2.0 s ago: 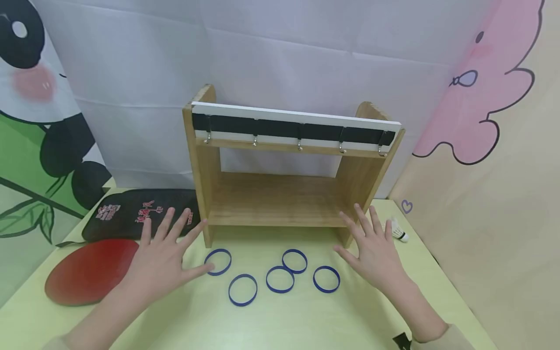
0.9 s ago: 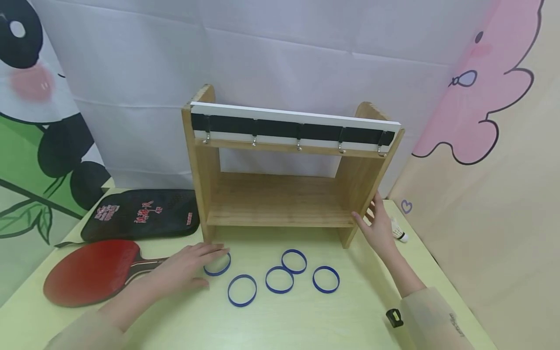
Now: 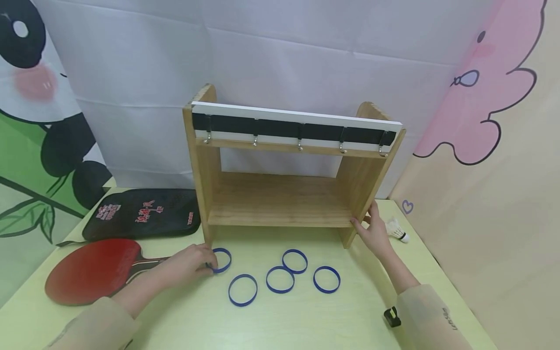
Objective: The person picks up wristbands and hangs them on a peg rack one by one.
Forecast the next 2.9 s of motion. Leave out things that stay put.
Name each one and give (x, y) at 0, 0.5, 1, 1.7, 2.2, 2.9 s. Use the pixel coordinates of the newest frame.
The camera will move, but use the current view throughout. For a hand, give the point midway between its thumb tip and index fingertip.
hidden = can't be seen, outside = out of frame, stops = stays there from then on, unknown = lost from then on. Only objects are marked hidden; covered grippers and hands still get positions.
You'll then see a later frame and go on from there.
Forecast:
blue wristband: (219, 260) (219, 258) (213, 253) (209, 215) (204, 167) (208, 156)
left hand: (208, 271) (209, 260) (212, 249) (204, 203) (193, 151) (195, 139)

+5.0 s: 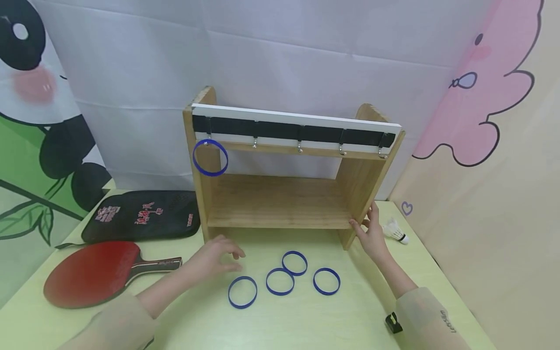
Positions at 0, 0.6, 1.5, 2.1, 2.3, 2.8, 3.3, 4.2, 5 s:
blue wristband: (242, 292) (243, 292) (237, 289) (242, 274) (244, 265) (250, 229) (259, 180) (253, 159) (253, 160)
left hand: (236, 261) (238, 278) (237, 274) (242, 261) (243, 253) (241, 217) (235, 175) (230, 158) (242, 190)

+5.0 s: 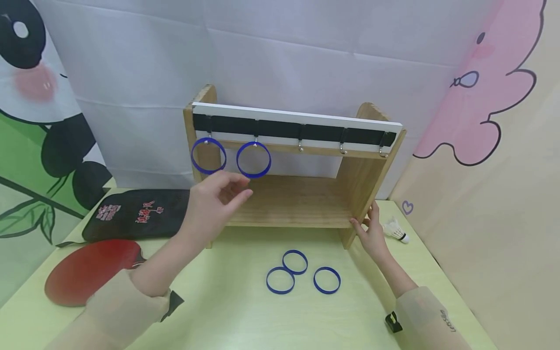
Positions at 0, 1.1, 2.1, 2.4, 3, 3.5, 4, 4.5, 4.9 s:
blue wristband: (280, 280) (280, 280) (283, 279) (282, 273) (282, 257) (288, 220) (302, 179) (298, 157) (299, 161)
left hand: (242, 189) (264, 281) (268, 285) (271, 277) (278, 255) (280, 213) (283, 166) (283, 148) (283, 152)

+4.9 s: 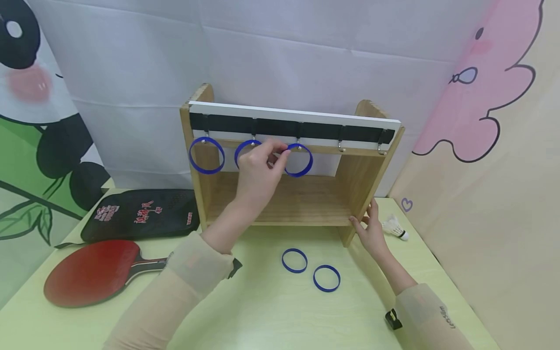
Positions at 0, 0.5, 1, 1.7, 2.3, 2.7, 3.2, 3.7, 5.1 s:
blue wristband: (295, 260) (295, 260) (295, 260) (295, 260) (295, 260) (295, 261) (297, 258) (294, 262) (328, 215)
left hand: (281, 151) (283, 155) (297, 197) (289, 246) (282, 263) (280, 266) (281, 265) (283, 263) (314, 206)

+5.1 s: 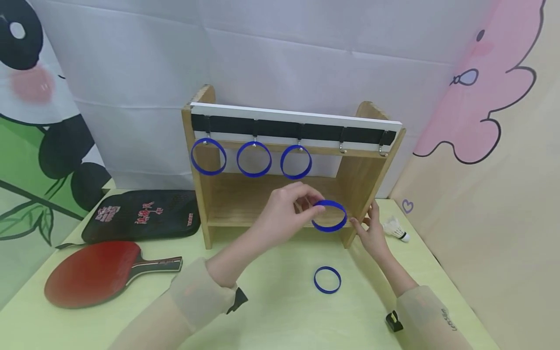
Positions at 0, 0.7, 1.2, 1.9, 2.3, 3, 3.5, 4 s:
blue wristband: (329, 216) (341, 166) stops
left hand: (315, 207) (320, 167) (317, 166) (316, 194) (315, 228) (309, 270) (307, 281) (307, 283)

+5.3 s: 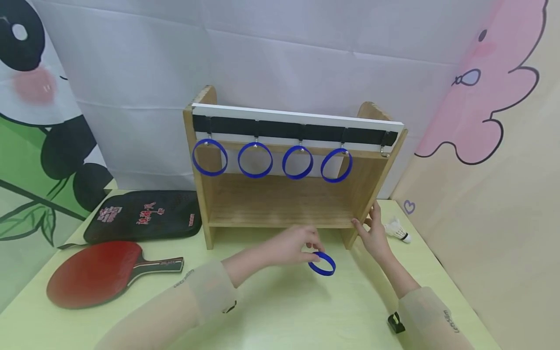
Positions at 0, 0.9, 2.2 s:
blue wristband: (322, 263) (361, 201) (378, 168)
left hand: (314, 257) (343, 195) (362, 172)

